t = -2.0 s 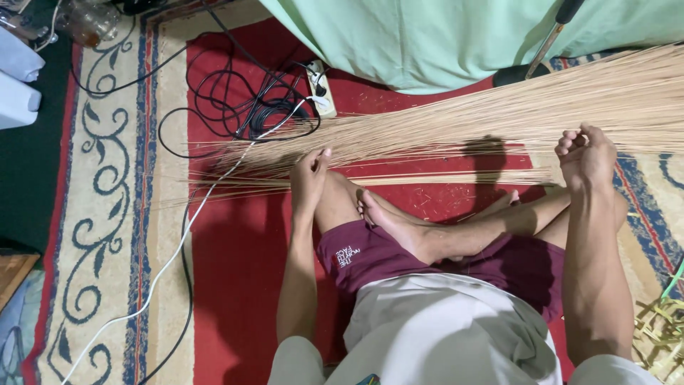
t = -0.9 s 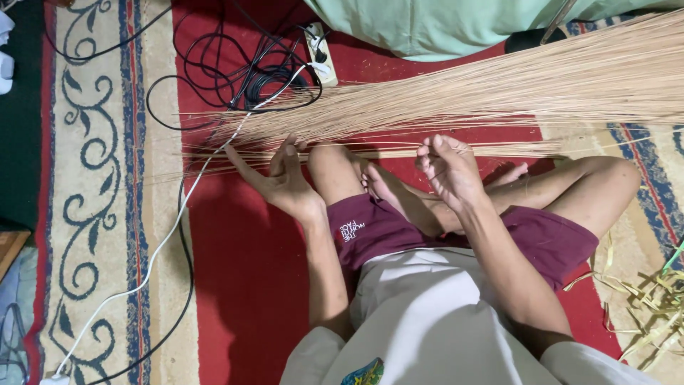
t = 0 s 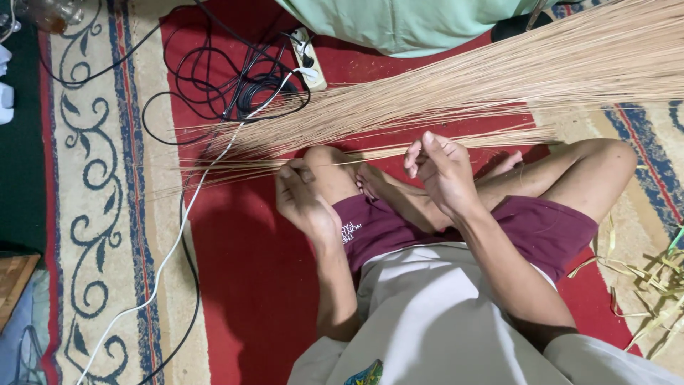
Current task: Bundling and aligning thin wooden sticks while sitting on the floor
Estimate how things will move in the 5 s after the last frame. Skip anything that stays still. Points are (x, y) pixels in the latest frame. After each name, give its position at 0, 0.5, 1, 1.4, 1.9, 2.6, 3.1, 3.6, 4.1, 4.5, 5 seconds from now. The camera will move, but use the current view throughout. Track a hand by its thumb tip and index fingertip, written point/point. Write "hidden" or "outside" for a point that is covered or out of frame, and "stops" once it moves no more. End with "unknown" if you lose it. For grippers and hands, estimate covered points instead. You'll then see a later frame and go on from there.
thin wooden stick: (460, 150) (457, 152) (441, 152) (427, 158) (408, 160) (391, 154) (360, 154) (333, 158) (308, 165) (300, 160) (297, 158)
left hand: (282, 169)/(300, 164) (346, 167)/(369, 162) (370, 162)/(394, 160) (374, 161)/(394, 159) (386, 159)/(410, 160) (378, 149)/(398, 151) (375, 147)/(397, 147) (376, 150)/(397, 153) (392, 153)/(416, 156) (370, 153)/(391, 153) (380, 153)/(398, 151)
right hand: (426, 132)/(409, 147) (416, 151)/(403, 137) (427, 146)/(417, 133) (428, 149)/(421, 135) (435, 144)/(427, 131) (470, 138)/(465, 125) (488, 134)/(491, 118) (502, 137)/(488, 134) (515, 138)/(497, 143) (510, 147)/(490, 143) (496, 150)/(475, 146)

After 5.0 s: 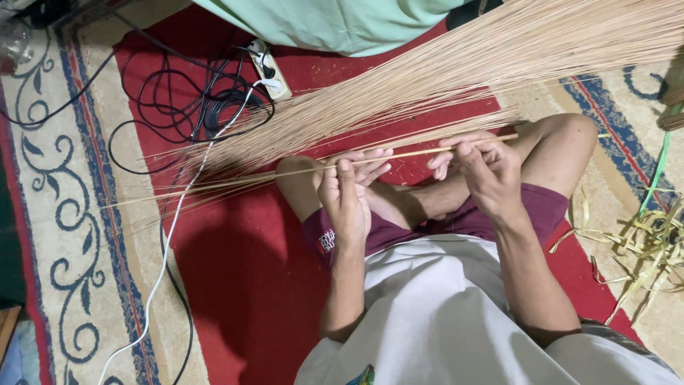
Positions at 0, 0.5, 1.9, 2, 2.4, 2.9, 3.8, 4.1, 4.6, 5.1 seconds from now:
thin wooden stick: (256, 178) (246, 176) (324, 156) (327, 154) hidden hidden hidden hidden hidden hidden
thin wooden stick: hidden hidden hidden hidden hidden (434, 107) (433, 87) (422, 95) (410, 101) (413, 108)
left hand: (341, 160)/(360, 156) (330, 162)/(347, 158) (312, 131)/(323, 142) (332, 138)/(334, 144) (379, 148)/(379, 140) (384, 132)/(380, 131) (320, 115)/(331, 105) (365, 112)/(386, 112) (305, 125)/(324, 116) (331, 125)/(352, 118)
right hand: (454, 143)/(434, 141) (447, 148)/(438, 148) (523, 98)/(535, 96) (518, 102)/(521, 102) (515, 108)/(523, 110) (464, 89)/(466, 96) (504, 55)/(503, 61) (438, 77)/(432, 82) (424, 83)/(416, 92) (402, 104)/(395, 111)

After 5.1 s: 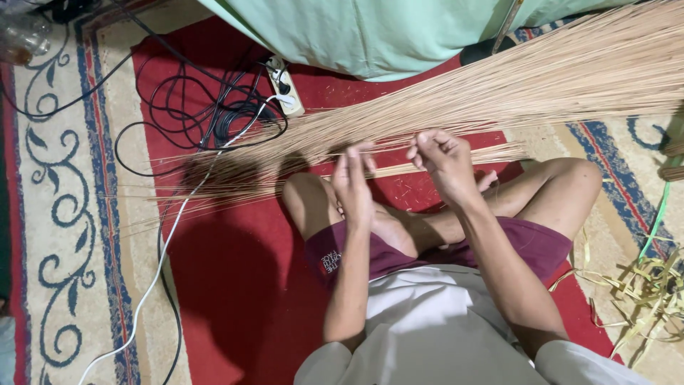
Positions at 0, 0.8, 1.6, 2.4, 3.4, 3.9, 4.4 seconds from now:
thin wooden stick: (433, 140) (452, 146) (448, 157) (442, 167) (434, 176) (419, 181) (399, 186)
left hand: (351, 150)/(372, 144) (367, 158)/(390, 155) (367, 167)/(392, 165) (364, 166)/(391, 167) (401, 174)/(425, 175) (392, 179)/(419, 181) (387, 185)/(403, 181)
right hand: (421, 135)/(414, 141) (441, 141)/(423, 129) (425, 157)/(415, 146) (452, 165)/(437, 153) (446, 174)/(437, 160) (460, 176)/(451, 170) (461, 184)/(455, 179)

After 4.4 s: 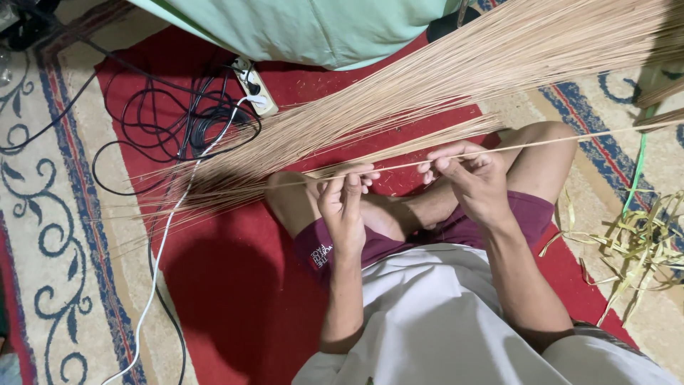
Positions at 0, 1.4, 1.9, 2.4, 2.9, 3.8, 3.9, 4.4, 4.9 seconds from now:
thin wooden stick: (369, 171) (330, 190) (339, 178) (344, 175) (348, 170) (358, 154) (359, 149) (355, 100) (352, 137)
left hand: (354, 172)/(372, 165) (352, 179)/(368, 174) (347, 174)/(363, 169) (351, 174)/(369, 168) (341, 171)/(361, 164) (377, 166)/(383, 166) (371, 167)/(377, 168) (348, 160)/(353, 159) (351, 158)/(333, 127)
right hand: (430, 161)/(423, 157) (422, 157)/(417, 159) (399, 197)/(396, 209) (382, 232)/(379, 240) (472, 147)/(441, 125) (481, 124)/(466, 134) (490, 118)/(475, 129) (549, 94)/(521, 107) (517, 105)/(492, 119)

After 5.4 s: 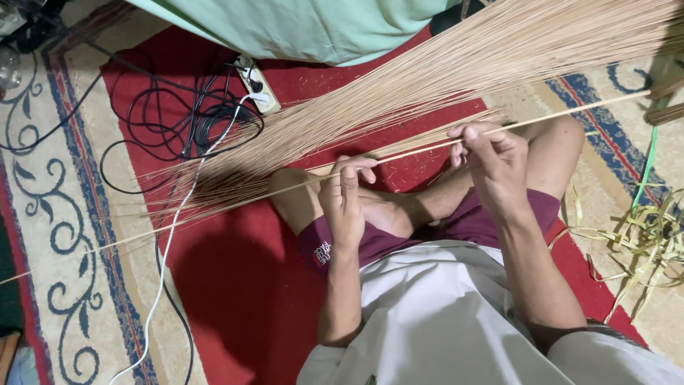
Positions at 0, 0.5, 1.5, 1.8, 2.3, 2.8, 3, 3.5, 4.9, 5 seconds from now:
thin wooden stick: (337, 174) (315, 181) (301, 189) (295, 188) (297, 186) (298, 203) (299, 200) (309, 186) (302, 195) (302, 191)
left hand: (349, 166)/(376, 163) (363, 166)/(383, 164) (363, 168)/(382, 165) (346, 172)/(368, 168) (343, 170)/(363, 169) (359, 172)/(375, 169) (351, 173)/(370, 166) (343, 172)/(362, 169) (381, 169)/(384, 172) (369, 168)/(379, 170)
right hand: (469, 130)/(462, 136) (409, 168)/(410, 161) (429, 154)/(420, 154) (417, 171)/(411, 161) (414, 178)/(411, 169) (430, 153)/(427, 152) (413, 166)/(411, 160) (413, 160)/(410, 157) (417, 155)/(412, 170) (406, 168)/(399, 174)

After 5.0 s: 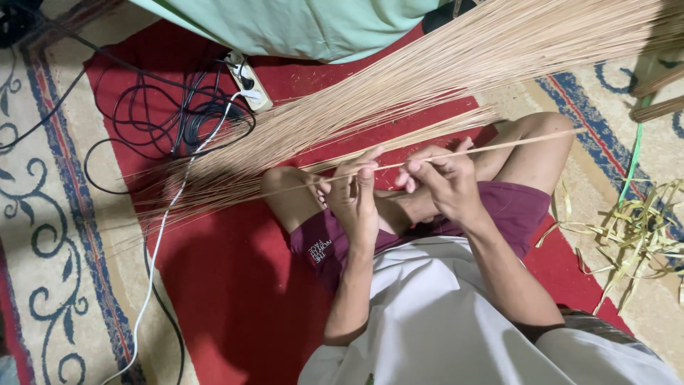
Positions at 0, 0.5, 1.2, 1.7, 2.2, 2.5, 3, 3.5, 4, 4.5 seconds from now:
thin wooden stick: (299, 187) (288, 188) (276, 196) (278, 198) (279, 194) (285, 194) (286, 195) (287, 200) (284, 193) (292, 187)
left hand: (368, 164)/(377, 166) (355, 167)/(364, 169) (352, 167)/(361, 168) (362, 168)/(369, 170) (360, 166)/(367, 168) (362, 167)/(369, 169) (364, 166)/(370, 169) (367, 170)/(375, 173) (360, 168)/(368, 171) (357, 166)/(367, 169)
right hand: (405, 164)/(398, 169) (391, 170)/(391, 187) (410, 162)/(404, 174) (412, 155)/(411, 174) (414, 161)/(410, 143) (422, 154)/(413, 150) (416, 163)/(409, 153) (417, 155)/(411, 167) (414, 162)/(407, 175) (411, 163)/(404, 179)

